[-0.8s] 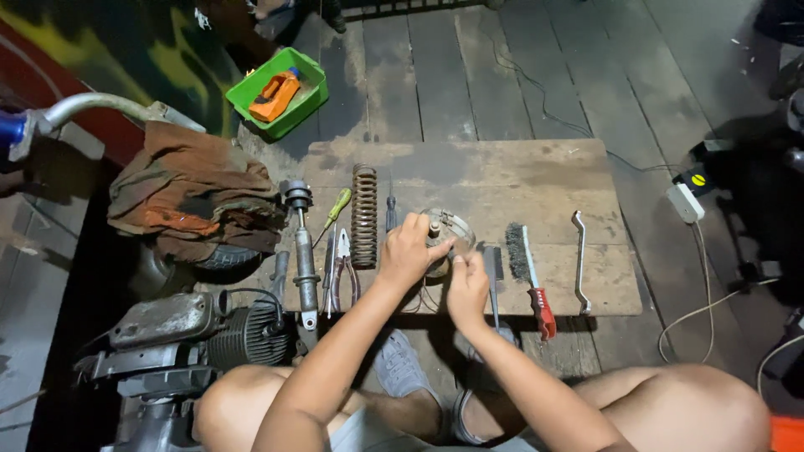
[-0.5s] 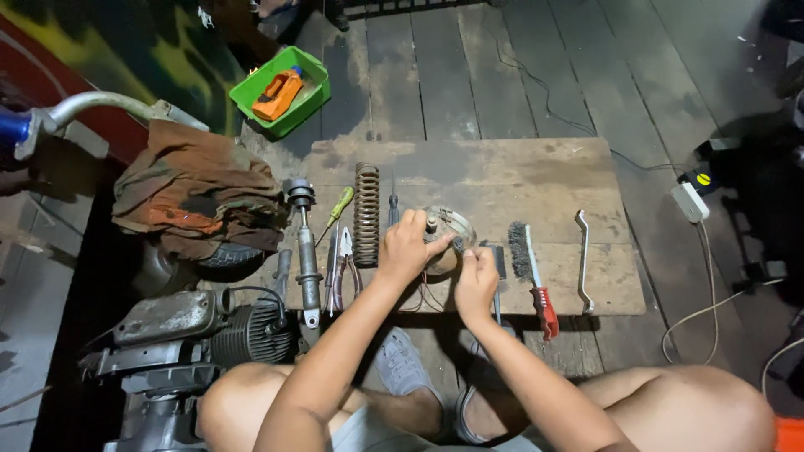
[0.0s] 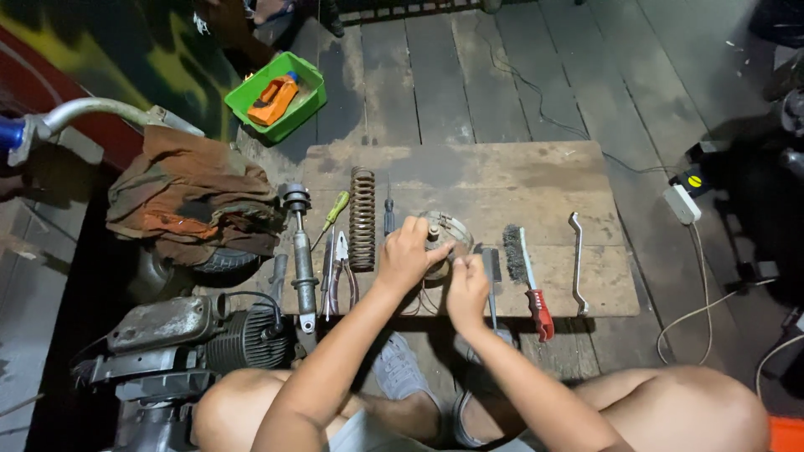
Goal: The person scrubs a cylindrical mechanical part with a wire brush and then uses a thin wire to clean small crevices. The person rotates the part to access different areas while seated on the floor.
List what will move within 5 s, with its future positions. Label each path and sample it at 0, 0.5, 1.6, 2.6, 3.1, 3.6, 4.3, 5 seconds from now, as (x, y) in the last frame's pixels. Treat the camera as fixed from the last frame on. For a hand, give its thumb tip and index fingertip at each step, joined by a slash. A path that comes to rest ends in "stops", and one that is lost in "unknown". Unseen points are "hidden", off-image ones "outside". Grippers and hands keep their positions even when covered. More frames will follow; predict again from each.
small grey cleaning tool: (459, 254) (453, 263) (461, 253) (459, 254) (457, 262) (458, 258) (449, 269) (460, 256)

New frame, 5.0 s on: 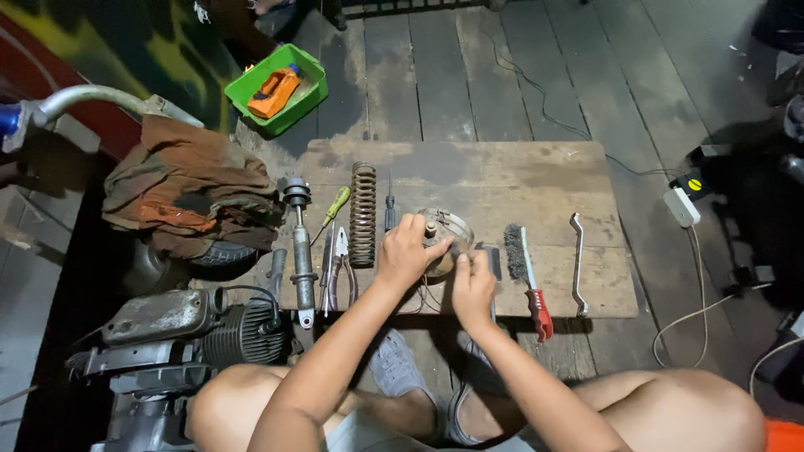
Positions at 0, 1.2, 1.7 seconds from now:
right hand: (465, 258)/(461, 261) (463, 260)/(460, 263) (451, 269)/(450, 277)

